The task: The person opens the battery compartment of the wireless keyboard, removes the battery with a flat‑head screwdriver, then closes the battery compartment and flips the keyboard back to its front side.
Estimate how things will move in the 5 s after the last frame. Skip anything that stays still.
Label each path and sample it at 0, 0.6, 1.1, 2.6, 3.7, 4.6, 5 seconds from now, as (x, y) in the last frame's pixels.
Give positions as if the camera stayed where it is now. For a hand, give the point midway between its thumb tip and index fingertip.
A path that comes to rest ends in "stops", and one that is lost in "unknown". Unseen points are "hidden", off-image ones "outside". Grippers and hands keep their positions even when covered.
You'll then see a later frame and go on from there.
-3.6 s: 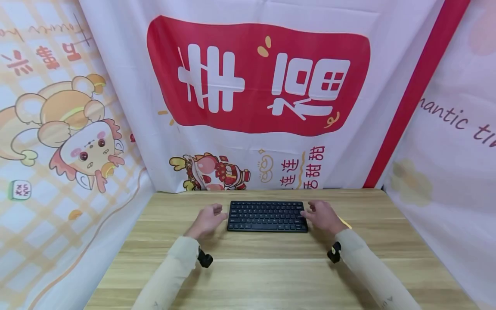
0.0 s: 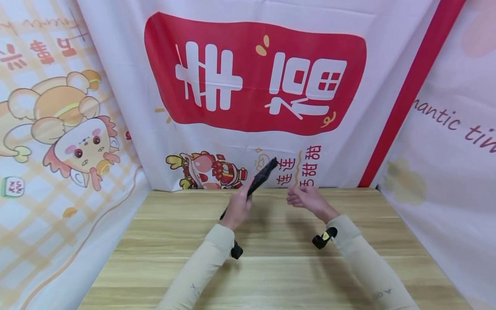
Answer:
black wireless keyboard: (250, 187) (238, 184) (241, 195) (262, 216) (260, 221) stops
left hand: (249, 184) (233, 179) (230, 191) (222, 219) (221, 224) (221, 209) (223, 208)
right hand: (285, 190) (270, 208) (268, 208) (294, 213) (291, 219) (284, 204) (281, 206)

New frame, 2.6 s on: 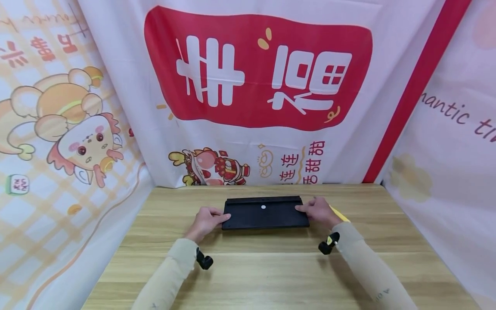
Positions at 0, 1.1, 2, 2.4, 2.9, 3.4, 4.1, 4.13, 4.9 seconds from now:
left hand: (225, 215) (224, 220) (224, 205) stops
right hand: (297, 209) (295, 215) (287, 201) (284, 203) stops

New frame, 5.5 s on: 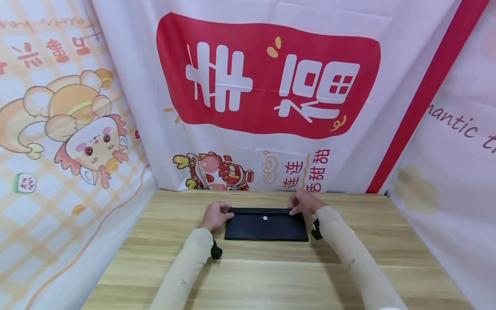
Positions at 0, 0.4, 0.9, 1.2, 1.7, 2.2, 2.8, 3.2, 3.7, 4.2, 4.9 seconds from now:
small black battery cover: (287, 211) (287, 211) (289, 208) (290, 200) (288, 201) stops
yellow-handled flat-head screwdriver: (343, 222) (343, 222) (343, 222) (343, 222) (343, 222) (343, 222) (343, 222) (343, 222) (341, 221) (339, 216) (343, 205)
right hand: (287, 211) (286, 212) (289, 207) (290, 200) (287, 201) (286, 204) (308, 197) (330, 209) (334, 223) (333, 220) (334, 208)

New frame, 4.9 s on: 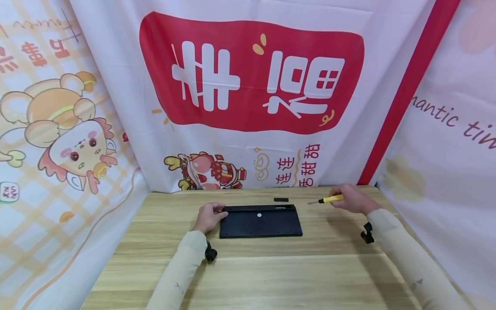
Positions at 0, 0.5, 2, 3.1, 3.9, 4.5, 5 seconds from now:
yellow-handled flat-head screwdriver: (332, 199) (309, 194) (292, 193) (306, 201) (321, 195) (327, 204) (328, 210)
right hand: (326, 202) (304, 197) (290, 196) (304, 203) (316, 197) (323, 208) (323, 213)

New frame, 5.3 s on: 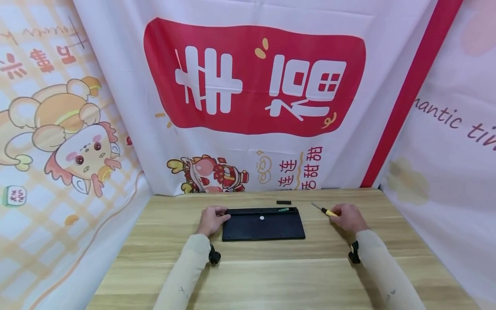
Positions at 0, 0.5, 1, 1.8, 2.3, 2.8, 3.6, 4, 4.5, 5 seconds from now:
small green battery: (284, 210) (284, 210) (284, 210) (283, 210) (282, 209) (277, 199) (264, 203) stops
right hand: (326, 215) (318, 207) (290, 206) (282, 211) (282, 209) (276, 198) (262, 203) (263, 204) (267, 202) (279, 194)

